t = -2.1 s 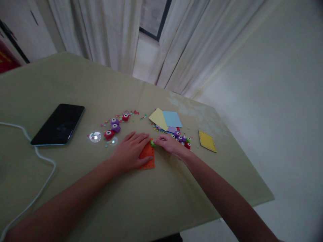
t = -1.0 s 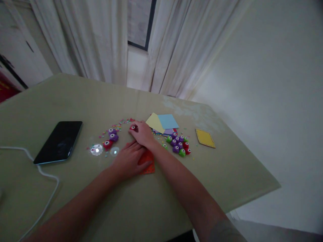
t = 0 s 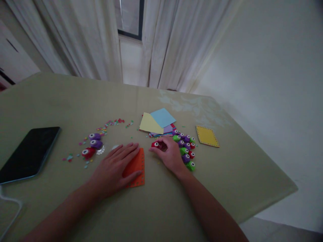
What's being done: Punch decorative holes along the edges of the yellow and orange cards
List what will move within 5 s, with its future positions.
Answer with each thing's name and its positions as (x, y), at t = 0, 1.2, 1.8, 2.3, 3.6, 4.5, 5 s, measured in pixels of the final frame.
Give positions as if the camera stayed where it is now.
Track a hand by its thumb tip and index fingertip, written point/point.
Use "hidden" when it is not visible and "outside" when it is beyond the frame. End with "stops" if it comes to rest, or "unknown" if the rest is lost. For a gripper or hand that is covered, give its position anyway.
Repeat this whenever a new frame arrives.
red craft punch: (157, 145) (148, 148) (144, 151) stops
right hand: (150, 147)/(155, 144) (146, 152)/(147, 147) (144, 156)/(144, 150) (145, 152)/(143, 146) (146, 151)/(144, 146) (141, 147)/(147, 148) (141, 148)/(148, 151)

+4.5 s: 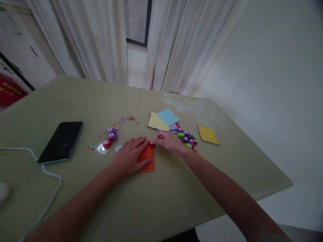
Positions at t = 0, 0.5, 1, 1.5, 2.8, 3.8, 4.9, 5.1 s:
orange card: (143, 157) (143, 157) (143, 157) (144, 163) (141, 157) (140, 146) stops
red craft punch: (152, 144) (153, 144) (156, 141) (176, 137) stops
purple craft punch: (113, 136) (113, 136) (113, 136) (113, 136) (157, 144) (157, 148) stops
left hand: (151, 158)/(149, 142) (151, 158)/(150, 142) (151, 158)/(149, 141) (146, 161)/(154, 157) (146, 156)/(147, 144) (147, 156)/(145, 141) stops
right hand: (151, 141)/(156, 142) (150, 142)/(157, 144) (156, 137)/(157, 135) (134, 136)/(132, 134) (158, 147)/(155, 140) (159, 151)/(157, 146) stops

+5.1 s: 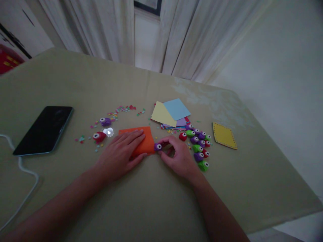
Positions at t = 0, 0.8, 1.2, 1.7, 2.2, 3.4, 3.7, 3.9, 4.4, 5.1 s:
purple craft punch: (158, 147) (155, 150) (155, 150) (155, 150) (156, 149) (155, 150) (155, 150) (155, 149) (155, 150) (186, 148)
right hand: (160, 151)/(157, 145) (157, 153)/(153, 147) (157, 153)/(153, 147) (156, 151)/(155, 144) (154, 148)/(157, 143) (150, 150)/(156, 146) (151, 150)/(159, 148) (152, 149)/(160, 147) (152, 149)/(160, 149) (142, 142)/(140, 139)

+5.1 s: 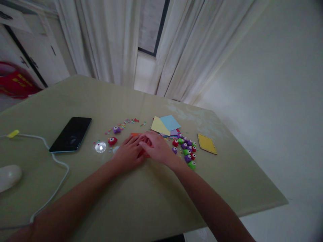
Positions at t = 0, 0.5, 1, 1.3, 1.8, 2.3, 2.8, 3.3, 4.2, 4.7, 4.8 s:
red craft punch: (113, 141) (119, 136) (157, 144) (158, 145) (156, 147) (155, 147) (154, 149) stops
left hand: (145, 152)/(148, 141) (150, 143)/(149, 141) (146, 151)/(145, 139) (145, 151)/(145, 139) (147, 154)/(146, 142) (148, 154)/(147, 141) (145, 151)/(147, 141) stops
right hand: (147, 143)/(145, 141) (121, 139)/(119, 136) (157, 147)/(156, 143) (156, 149)/(156, 144) (155, 150)/(156, 146) (153, 150)/(154, 146) (153, 153)/(153, 147) (153, 152)/(150, 146) (155, 145)/(153, 144) (151, 147)/(152, 147) (151, 147)/(153, 147)

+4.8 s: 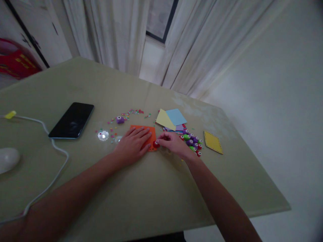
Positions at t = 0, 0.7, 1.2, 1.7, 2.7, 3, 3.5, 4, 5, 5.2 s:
red craft punch: (156, 144) (156, 144) (157, 144) (155, 144) (175, 146) (181, 147) stops
purple craft punch: (121, 120) (121, 120) (121, 120) (121, 120) (121, 120) (121, 120) (163, 143) (162, 143) (159, 144) (158, 144)
left hand: (150, 144)/(152, 135) (149, 144)/(153, 135) (149, 144)/(153, 135) (149, 144)/(153, 135) (152, 149)/(154, 137) stops
right hand: (156, 141)/(157, 142) (154, 142)/(157, 141) (153, 142)/(164, 141) (154, 142)/(165, 141) (150, 131)/(151, 129) (120, 123)/(115, 118) (162, 143)/(161, 138) (163, 146)/(162, 140) (160, 146)/(158, 141) (160, 147)/(157, 142)

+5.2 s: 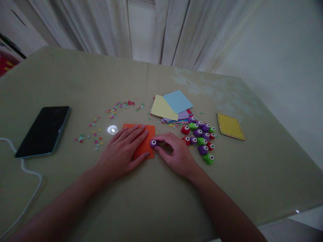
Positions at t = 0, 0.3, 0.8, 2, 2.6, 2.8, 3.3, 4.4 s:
purple craft punch: (154, 143) (154, 144) (154, 145) (155, 144) (155, 144) (155, 145) (154, 145) (164, 145)
right hand: (157, 146)/(152, 141) (157, 147)/(152, 142) (157, 148)/(152, 143) (154, 141)/(156, 137) (152, 144)/(155, 138) (151, 144)/(157, 140) (151, 146)/(161, 142) (162, 143)/(163, 141)

